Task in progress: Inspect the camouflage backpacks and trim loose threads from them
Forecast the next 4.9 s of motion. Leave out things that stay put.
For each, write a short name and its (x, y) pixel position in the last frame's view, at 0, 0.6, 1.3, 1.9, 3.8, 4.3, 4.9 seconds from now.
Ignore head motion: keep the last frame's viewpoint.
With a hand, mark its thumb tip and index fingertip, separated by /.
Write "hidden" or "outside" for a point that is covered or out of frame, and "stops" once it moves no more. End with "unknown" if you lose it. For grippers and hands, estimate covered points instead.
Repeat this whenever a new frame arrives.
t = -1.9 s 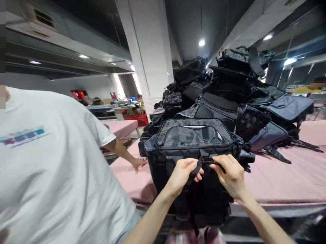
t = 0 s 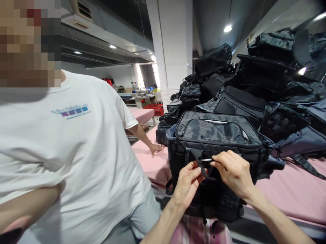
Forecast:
camouflage backpack: (215, 163) (214, 162) (218, 164) (218, 165) (189, 187) (195, 163) (192, 173)
small thread snips: (209, 161) (209, 162) (211, 162) (206, 165) (238, 195) (216, 146) (223, 149)
left hand: (202, 168)/(202, 163) (205, 167)/(202, 163) (201, 169)/(199, 165) (202, 171)/(203, 166) (146, 195)/(148, 199) (173, 158)/(170, 148) (163, 234)/(167, 226)
right hand: (214, 160)/(214, 161) (213, 163)/(213, 160) (215, 163)/(215, 160) (209, 164)/(209, 162) (230, 189)/(230, 184) (213, 147)/(215, 142) (219, 149)/(221, 144)

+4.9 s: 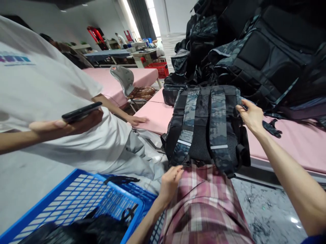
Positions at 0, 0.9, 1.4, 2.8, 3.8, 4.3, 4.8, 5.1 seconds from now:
small thread snips: (242, 106) (218, 169) (217, 167) (221, 164) (220, 174) (220, 175) (212, 172) (209, 172)
left hand: (180, 168)/(182, 164) (194, 166)/(195, 170) (198, 167)/(198, 166) (198, 165)/(201, 170) (200, 168)/(201, 173) (206, 166)/(201, 164) stops
right hand: (238, 106)/(241, 100) (207, 167)/(210, 174) (206, 167)/(206, 167) (211, 162)/(211, 169) (204, 173)/(208, 181) (209, 174)/(210, 173) (214, 174)/(214, 173) (212, 175)/(212, 173)

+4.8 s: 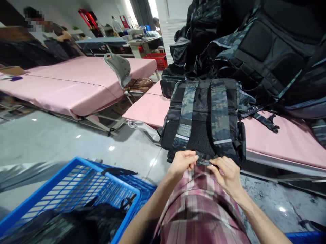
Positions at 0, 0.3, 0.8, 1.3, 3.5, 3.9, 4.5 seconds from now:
camouflage backpack: (204, 122) (203, 121) (204, 121) (205, 121) (202, 140) (200, 143) (197, 144)
small thread snips: (208, 163) (205, 163) (219, 161) (220, 158) (233, 179) (230, 163) (230, 127)
left hand: (200, 156)/(198, 156) (202, 157)/(199, 157) (193, 158)/(193, 160) (202, 158)/(203, 158) unknown
right hand: (210, 166)/(210, 164) (209, 166)/(208, 165) (209, 158)/(209, 164) (213, 160)/(216, 150) (223, 180)/(218, 177) (226, 161)/(222, 151) (230, 129)/(234, 123)

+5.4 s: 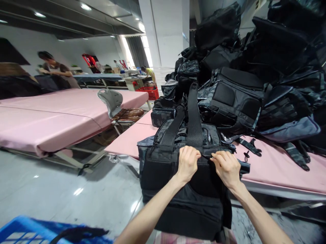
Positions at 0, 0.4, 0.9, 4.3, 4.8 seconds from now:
camouflage backpack: (186, 180) (184, 180) (184, 179) (188, 188) (194, 183)
small thread snips: (210, 157) (205, 156) (206, 157) (249, 204) (232, 203)
left hand: (197, 154)/(198, 159) (183, 163)/(184, 168) (176, 169)/(177, 174) unknown
right hand: (213, 157)/(213, 156) (210, 156)/(209, 156) (210, 157)/(209, 156) (247, 201)/(240, 189) unknown

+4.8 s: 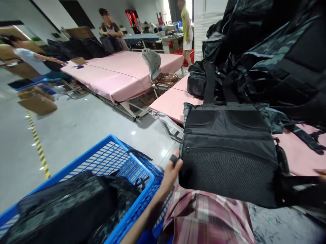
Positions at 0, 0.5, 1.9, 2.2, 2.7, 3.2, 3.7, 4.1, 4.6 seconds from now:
camouflage backpack: (228, 152) (225, 150) (257, 163) (262, 167) (259, 156) (264, 152) (267, 151) (266, 150) (270, 153)
small thread snips: (270, 184) (250, 176) outside outside outside (299, 125) (295, 124) (293, 119) (296, 125)
left hand: (179, 160)/(181, 154) (188, 152)/(196, 147) (222, 146)/(209, 147) (222, 159)/(211, 161) (275, 114)/(271, 114) (287, 106)/(274, 108) (291, 106)/(274, 109) (293, 104)/(276, 108) (295, 104)/(275, 109)

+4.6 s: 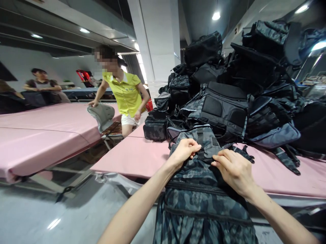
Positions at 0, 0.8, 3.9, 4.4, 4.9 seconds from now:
small thread snips: (210, 159) (223, 144) hidden hidden hidden
camouflage backpack: (163, 127) (163, 127) (163, 127) (166, 126) (157, 150)
left hand: (203, 146)/(197, 150) (198, 151)/(196, 154) (165, 133)/(157, 130) (148, 128)/(145, 129) (157, 155)/(158, 154)
right hand: (216, 160)/(214, 160) (225, 146)/(224, 146) unknown

